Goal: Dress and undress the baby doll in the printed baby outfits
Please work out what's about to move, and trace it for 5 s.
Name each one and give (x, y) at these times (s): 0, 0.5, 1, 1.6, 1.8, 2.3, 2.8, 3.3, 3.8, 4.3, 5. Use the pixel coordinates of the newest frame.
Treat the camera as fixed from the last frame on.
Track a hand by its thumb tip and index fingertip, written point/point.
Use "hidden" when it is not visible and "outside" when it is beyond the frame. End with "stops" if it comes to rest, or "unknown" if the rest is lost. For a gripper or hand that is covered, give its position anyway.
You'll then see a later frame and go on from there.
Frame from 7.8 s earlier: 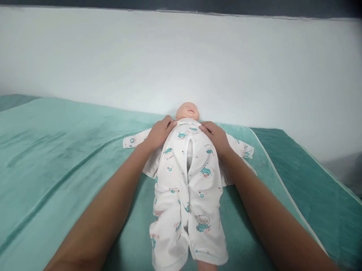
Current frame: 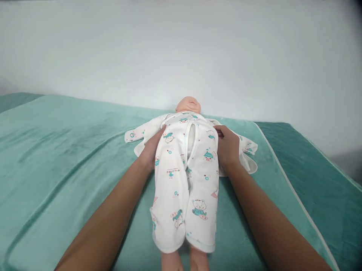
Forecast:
white printed baby pants: (186, 176) (187, 175) (188, 174) (188, 170) (187, 170) (185, 177) (182, 178) (180, 186) (185, 180) (185, 188) (185, 186)
right hand: (213, 134)/(209, 130) (208, 133)/(207, 127) (207, 124)/(208, 126) (209, 137)/(209, 127) (212, 149)/(211, 139) (186, 243)/(183, 236) (167, 253)/(162, 255) outside (203, 270)/(200, 251) outside outside/(200, 270)

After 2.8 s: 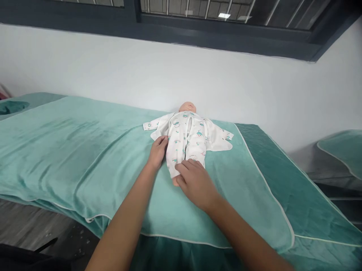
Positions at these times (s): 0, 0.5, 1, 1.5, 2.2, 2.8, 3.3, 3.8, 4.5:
left hand: (169, 138)/(171, 138) (171, 138)/(175, 144) (170, 138)/(170, 146) (171, 138)/(172, 143) (171, 138)/(173, 143) (169, 144)/(173, 142) (178, 149)/(183, 145) (182, 147)/(180, 148) (175, 147)/(174, 149)
right hand: (180, 174)/(177, 177) (181, 183)/(177, 185) (199, 186)/(197, 176) (204, 183)/(204, 184) (201, 182)/(197, 178) (206, 175)/(204, 179) (204, 155)/(201, 148) (194, 150)/(191, 143) (196, 152)/(194, 146)

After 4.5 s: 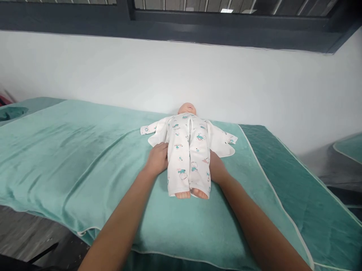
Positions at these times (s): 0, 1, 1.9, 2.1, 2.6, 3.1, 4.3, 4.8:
white printed baby shirt: (220, 140) (215, 140) (195, 130) (187, 127) (188, 134) (187, 135) stops
left hand: (173, 154)/(172, 155) (153, 144)/(151, 141) (161, 130)/(159, 137) (188, 141)/(189, 147) (184, 110)/(186, 113) (187, 109)/(186, 111) (186, 116)/(186, 117) (185, 117)/(184, 119)
right hand: (196, 160)/(194, 152) (227, 148)/(233, 148) (198, 115)/(199, 120) (195, 118)/(196, 122) (196, 117)/(193, 117) (195, 114)/(192, 112) (188, 116)/(188, 114) (193, 115)/(190, 118)

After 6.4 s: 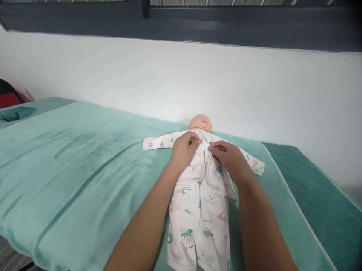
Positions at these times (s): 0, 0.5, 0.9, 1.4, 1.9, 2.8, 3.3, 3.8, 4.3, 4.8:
left hand: (200, 141)/(200, 142) (203, 140)/(204, 143) (205, 140)/(204, 141) (208, 141)/(205, 143) (208, 144)/(203, 144) (204, 145)/(201, 148) (204, 158)/(200, 161) (206, 153)/(202, 154) (209, 155)/(203, 158) (200, 159)/(204, 158)
right hand: (210, 148)/(209, 150) (212, 144)/(213, 147) (211, 142)/(211, 143) (208, 144)/(207, 143) (205, 148)/(205, 145) (210, 160)/(216, 163) (206, 153)/(216, 164) (203, 146)/(209, 159) (204, 142)/(209, 155) (203, 144)/(209, 155)

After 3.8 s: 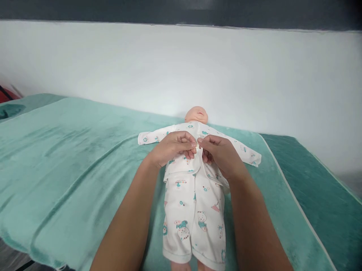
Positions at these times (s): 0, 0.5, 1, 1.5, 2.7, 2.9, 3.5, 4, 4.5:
white printed baby pants: (194, 215) (194, 215) (194, 215) (194, 215) (194, 215) (194, 215) (194, 215) (194, 215) (198, 225)
left hand: (200, 146)/(196, 147) (203, 148)/(197, 152) (194, 153)/(199, 151) (192, 154)/(197, 148) (152, 148)/(157, 138) (143, 147)/(143, 138) (135, 144)/(139, 139) (144, 163)/(148, 153) (170, 260)/(173, 241)
right hand: (197, 139)/(204, 152) (198, 135)/(204, 148) (198, 136)/(204, 148) (197, 137)/(203, 149) (241, 151)/(240, 146) (254, 161)/(259, 158) (262, 162)/(261, 156) (226, 192)/(221, 189) outside/(197, 270)

